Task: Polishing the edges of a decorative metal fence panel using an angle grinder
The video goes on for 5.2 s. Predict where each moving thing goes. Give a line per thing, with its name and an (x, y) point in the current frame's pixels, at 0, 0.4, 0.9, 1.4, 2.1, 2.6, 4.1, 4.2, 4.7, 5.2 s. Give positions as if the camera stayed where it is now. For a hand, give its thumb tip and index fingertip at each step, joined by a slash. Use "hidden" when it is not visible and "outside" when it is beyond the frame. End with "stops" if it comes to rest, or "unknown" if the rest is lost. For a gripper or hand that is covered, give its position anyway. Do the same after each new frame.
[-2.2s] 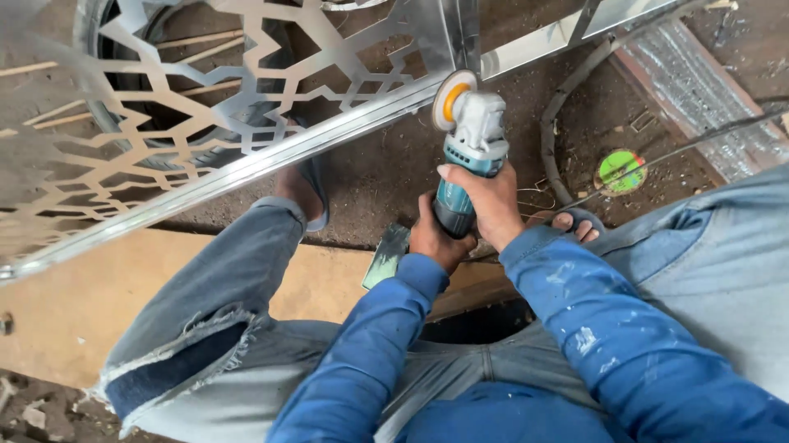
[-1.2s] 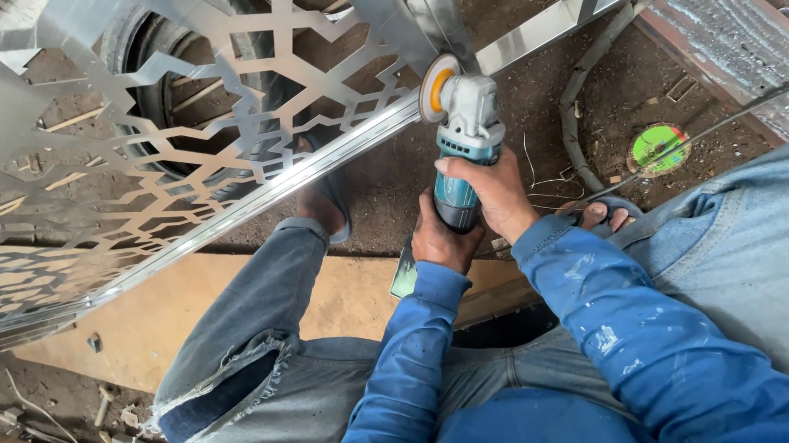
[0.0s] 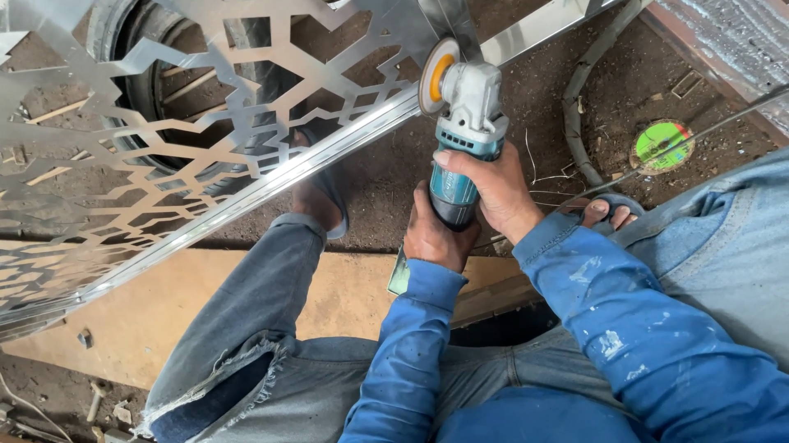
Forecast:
teal and silver angle grinder: (466, 138) (466, 136) (465, 137) (468, 139) (485, 141) (478, 137) (460, 137) stops
left hand: (472, 217)/(427, 184) (473, 218)/(430, 181) (472, 223)/(431, 183) (470, 218)/(430, 185) (503, 235)/(450, 192) (489, 227)/(437, 185) (465, 218)/(428, 173) (464, 218)/(427, 173) (464, 219)/(430, 174) (469, 223)/(436, 175)
right hand: (424, 156)/(443, 137) (422, 154)/(444, 135) (428, 156)/(447, 139) (438, 157)/(453, 141) (460, 149)/(469, 144) (452, 148)/(461, 136) (419, 153)/(443, 133) (423, 154)/(445, 135) stops

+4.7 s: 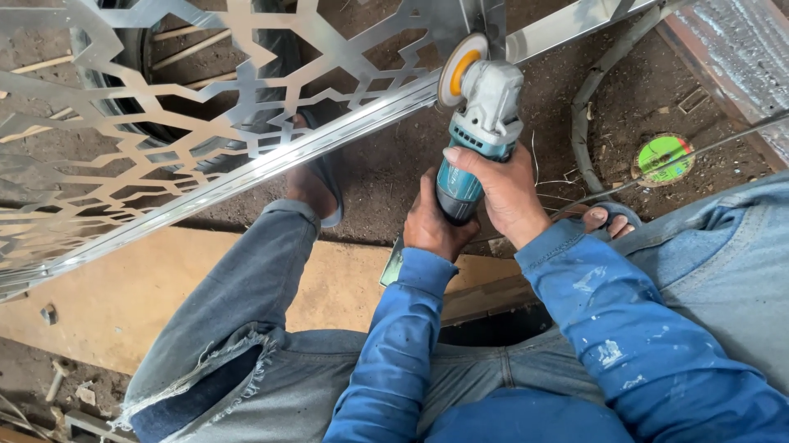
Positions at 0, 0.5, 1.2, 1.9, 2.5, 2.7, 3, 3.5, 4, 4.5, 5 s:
right hand: (439, 149)/(462, 132) (439, 151)/(464, 135) (433, 149)/(463, 131) (445, 151)/(466, 133) (446, 149)/(465, 132) (449, 150)/(466, 136) (450, 150)/(465, 134) (457, 149)/(471, 136) (459, 152)/(471, 140) (451, 153)/(467, 135) (452, 154)/(468, 142)

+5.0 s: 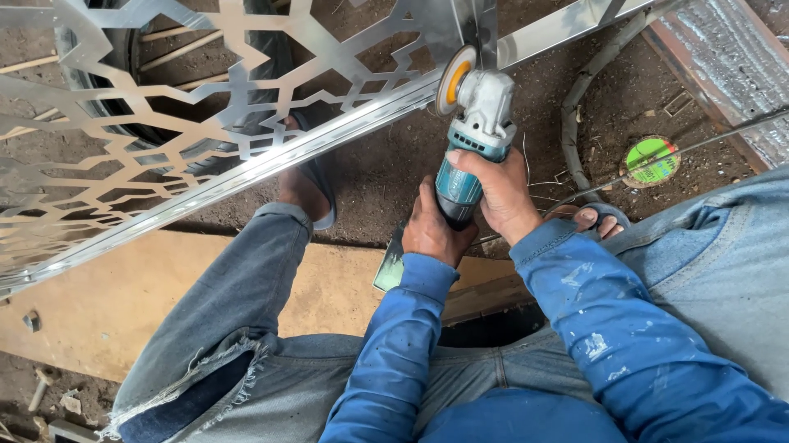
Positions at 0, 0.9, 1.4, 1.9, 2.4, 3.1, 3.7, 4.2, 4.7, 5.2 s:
teal and silver angle grinder: (473, 140) (478, 139) (475, 136) (464, 133) (456, 132) (461, 135) (468, 159) (460, 138) stops
left hand: (469, 224)/(433, 178) (471, 229)/(434, 178) (458, 232)/(418, 180) (437, 238)/(409, 170) (433, 236)/(405, 167) (440, 236)/(415, 173) (477, 236)/(439, 193) (470, 214)/(431, 172) (469, 214)/(433, 171) (475, 213)/(436, 172)
right hand: (445, 155)/(461, 143) (449, 152)/(463, 140) (464, 139)/(460, 134) (459, 143)/(451, 136) (452, 141)/(447, 138) (452, 143)/(452, 136) (439, 171)/(465, 156) (433, 159)/(459, 136) stops

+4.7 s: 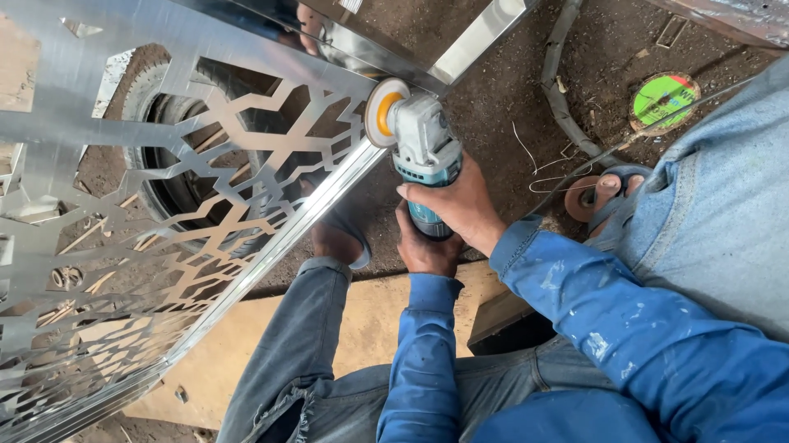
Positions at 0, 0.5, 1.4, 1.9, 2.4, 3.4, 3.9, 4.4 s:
teal and silver angle grinder: (424, 160) (428, 162) (430, 160) (428, 160) (433, 156) (442, 157) (439, 156) (429, 154)
left hand: (460, 225)/(415, 196) (464, 223)/(418, 195) (468, 221)/(426, 194) (467, 219)/(423, 192) (463, 219)/(419, 194) (477, 226)/(428, 207) (474, 223)/(423, 204) (465, 222)/(411, 201)
right hand: (394, 191)/(421, 157) (398, 191)/(427, 158) (400, 191)/(434, 159) (393, 190)/(429, 155) (397, 189)/(429, 157) (414, 185)/(430, 161) (410, 187)/(425, 163) (397, 188)/(415, 158)

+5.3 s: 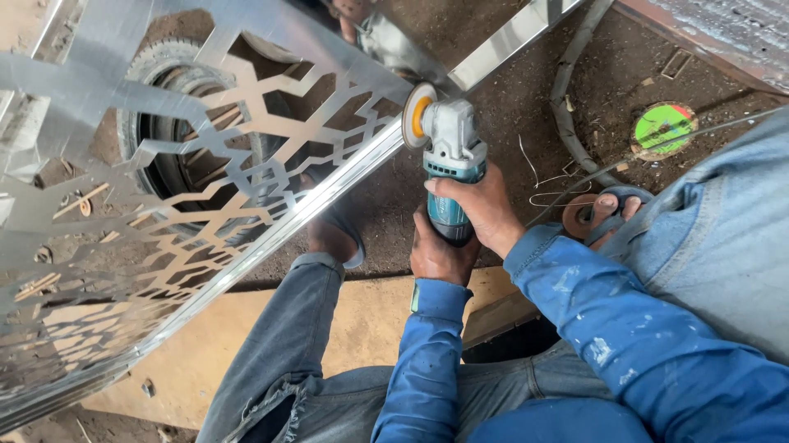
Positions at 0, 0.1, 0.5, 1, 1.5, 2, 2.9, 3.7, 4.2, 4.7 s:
teal and silver angle grinder: (451, 159) (452, 161) (452, 164) (454, 163) (464, 177) (451, 161) (450, 157) (462, 160) stops
left hand: (477, 232)/(429, 207) (477, 232)/(430, 207) (480, 236)/(434, 211) (485, 235)/(437, 211) (490, 256)/(450, 231) (464, 239)/(423, 204) (463, 233)/(426, 196) (475, 238)/(440, 202) stops
right hand: (422, 186)/(442, 164) (424, 185)/(444, 163) (423, 186)/(446, 165) (423, 188)/(448, 166) (430, 195)/(455, 182) (423, 185)/(444, 162) (415, 183)/(441, 160) (422, 184)/(450, 164) (407, 186)/(440, 158) (413, 184)/(447, 157)

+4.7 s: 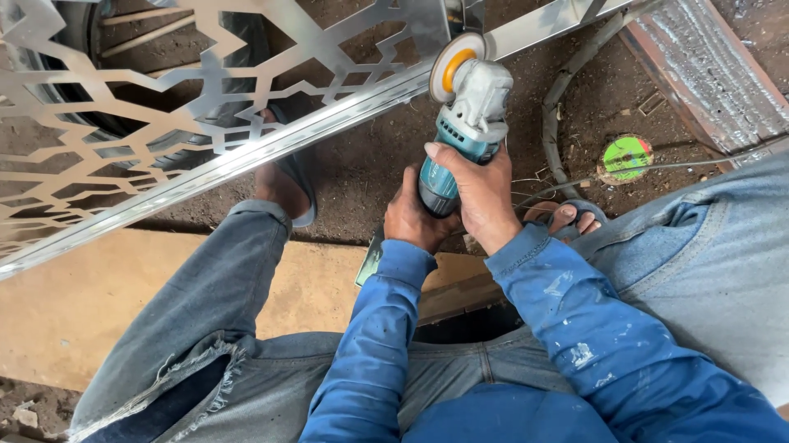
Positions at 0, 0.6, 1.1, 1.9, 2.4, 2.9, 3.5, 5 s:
teal and silver angle grinder: (465, 130) (464, 129) (463, 128) (462, 128) (463, 129) (463, 128) (463, 137) (490, 222)
left hand: (457, 215)/(428, 171) (455, 214)/(423, 168) (457, 213)/(424, 167) (458, 214)/(425, 167) (459, 215)/(425, 169) (459, 212)/(424, 169) (454, 217)/(421, 175) (408, 279)/(364, 244)
right hand: (418, 146)/(455, 128) (416, 144)/(454, 126) (414, 145)/(449, 126) (415, 146)/(452, 127) (413, 146)/(450, 128) (413, 144)/(451, 126) (427, 154)/(449, 139) (466, 212)/(474, 208)

